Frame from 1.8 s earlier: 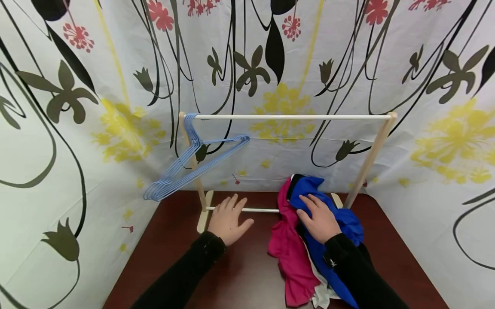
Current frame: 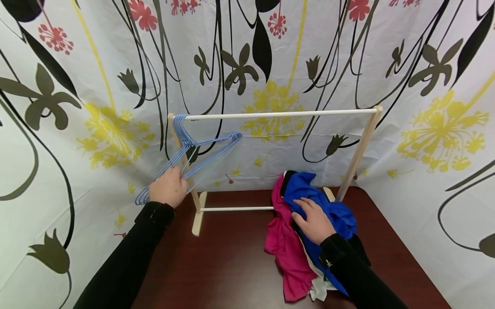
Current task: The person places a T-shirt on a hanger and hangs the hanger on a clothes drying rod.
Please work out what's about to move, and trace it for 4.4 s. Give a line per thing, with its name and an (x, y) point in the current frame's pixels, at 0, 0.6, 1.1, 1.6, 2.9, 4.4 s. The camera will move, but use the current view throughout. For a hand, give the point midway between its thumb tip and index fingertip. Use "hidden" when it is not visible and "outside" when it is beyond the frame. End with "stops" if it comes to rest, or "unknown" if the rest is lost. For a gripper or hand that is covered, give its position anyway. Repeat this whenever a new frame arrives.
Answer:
blue T-shirt: (331, 223) (331, 223) (331, 223) (331, 223) (324, 240) (319, 235)
light blue hanger: hidden (201, 163) (202, 162) (203, 157) (243, 191) (252, 203)
left hand: (182, 179) (189, 184) (194, 184) (195, 182) (226, 220) (235, 232)
right hand: (296, 208) (299, 211) (302, 212) (306, 213) (295, 194) (306, 198)

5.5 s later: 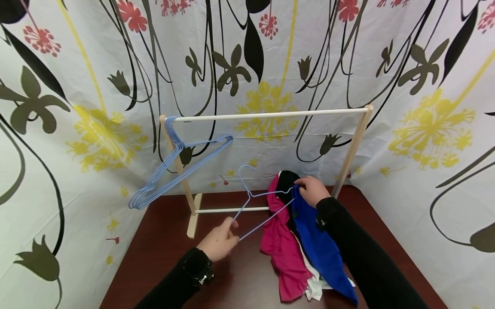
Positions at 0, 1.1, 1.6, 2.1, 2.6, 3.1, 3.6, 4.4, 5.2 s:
blue T-shirt: (317, 239) (317, 243) (318, 244) (319, 245) (321, 243) (321, 244) (317, 245) (303, 249) (297, 247)
light blue hanger: (258, 207) (272, 205) (280, 205) (288, 204) (300, 200) (303, 201) (310, 198) (310, 198) (305, 202)
left hand: (240, 234) (256, 231) (266, 229) (279, 231) (281, 229) (303, 249) (284, 250) (265, 253) (275, 238)
right hand: (301, 186) (283, 191) (281, 193) (284, 187) (299, 177) (304, 177) (312, 176) (314, 181) (305, 187)

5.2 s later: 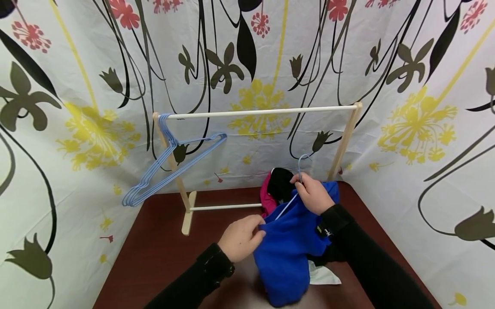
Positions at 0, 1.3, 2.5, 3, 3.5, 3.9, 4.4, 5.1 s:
blue T-shirt: (289, 240) (293, 242) (294, 240) (297, 233) (297, 232) (295, 233) (292, 235) (298, 235)
light blue hanger: (297, 197) (293, 202) (294, 202) (288, 198) (289, 197) (289, 197) (285, 195) (294, 199)
left hand: (268, 232) (281, 228) (275, 229) (269, 226) (274, 226) (273, 226) (272, 223) (277, 229)
right hand: (297, 182) (289, 187) (331, 185) (359, 186) (345, 181) (321, 181) (317, 191) (337, 179)

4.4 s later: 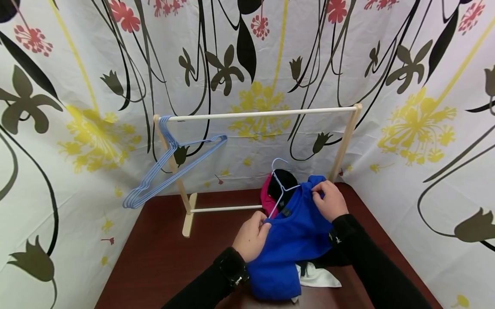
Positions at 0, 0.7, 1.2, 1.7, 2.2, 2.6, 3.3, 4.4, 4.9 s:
blue T-shirt: (292, 237) (300, 237) (302, 238) (300, 240) (306, 234) (317, 224) (342, 194) (341, 195) (328, 190)
light blue hanger: (285, 197) (296, 201) (296, 202) (301, 198) (315, 187) (320, 175) (340, 145) (336, 147) (336, 147)
left hand: (272, 225) (277, 230) (279, 231) (284, 230) (295, 238) (313, 225) (337, 186) (342, 197) (312, 204)
right hand: (318, 193) (337, 180) (342, 185) (306, 190) (317, 174) (320, 161) (337, 130) (348, 141) (324, 136)

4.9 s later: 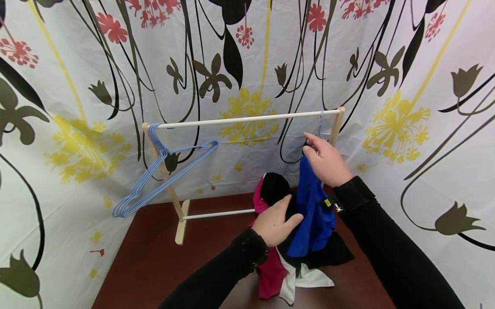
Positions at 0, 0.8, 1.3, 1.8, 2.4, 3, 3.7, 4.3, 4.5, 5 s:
light blue hanger: hidden hidden hidden hidden (180, 165) (183, 165) (204, 174) (226, 194) (229, 199) (231, 206)
black T-shirt: (290, 216) (290, 216) (290, 216) (290, 216) (290, 216) (290, 216) (290, 216) (274, 225) (276, 225) (278, 222)
left hand: (299, 204) (223, 226) (181, 216) (147, 181) (153, 192) (170, 190) (197, 206) (213, 225) (216, 230) (217, 238)
right hand: (308, 139) (267, 191) (279, 203) (284, 206) (282, 211) (280, 214) (279, 213) (269, 189) stops

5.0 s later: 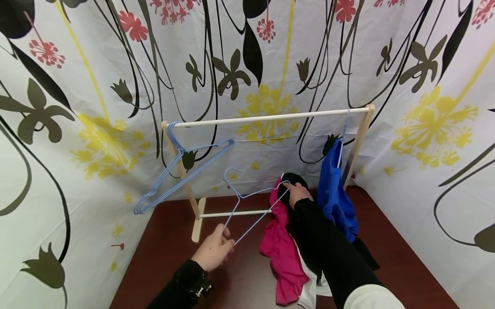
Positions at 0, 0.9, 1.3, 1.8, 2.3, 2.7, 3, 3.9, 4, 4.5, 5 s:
light blue hanger: (248, 208) (251, 210) (255, 208) (260, 205) (266, 202) (267, 204) (268, 204) (280, 204) (282, 202) (285, 199) (285, 198)
left hand: (234, 240) (236, 241) (239, 239) (244, 233) (252, 230) (252, 232) (253, 231) (263, 227) (260, 223) (268, 228) (286, 231)
right hand: (291, 190) (304, 184) (299, 176) (289, 177) (278, 186) (281, 186) (280, 186) (276, 187) (280, 184) (287, 179) (288, 178)

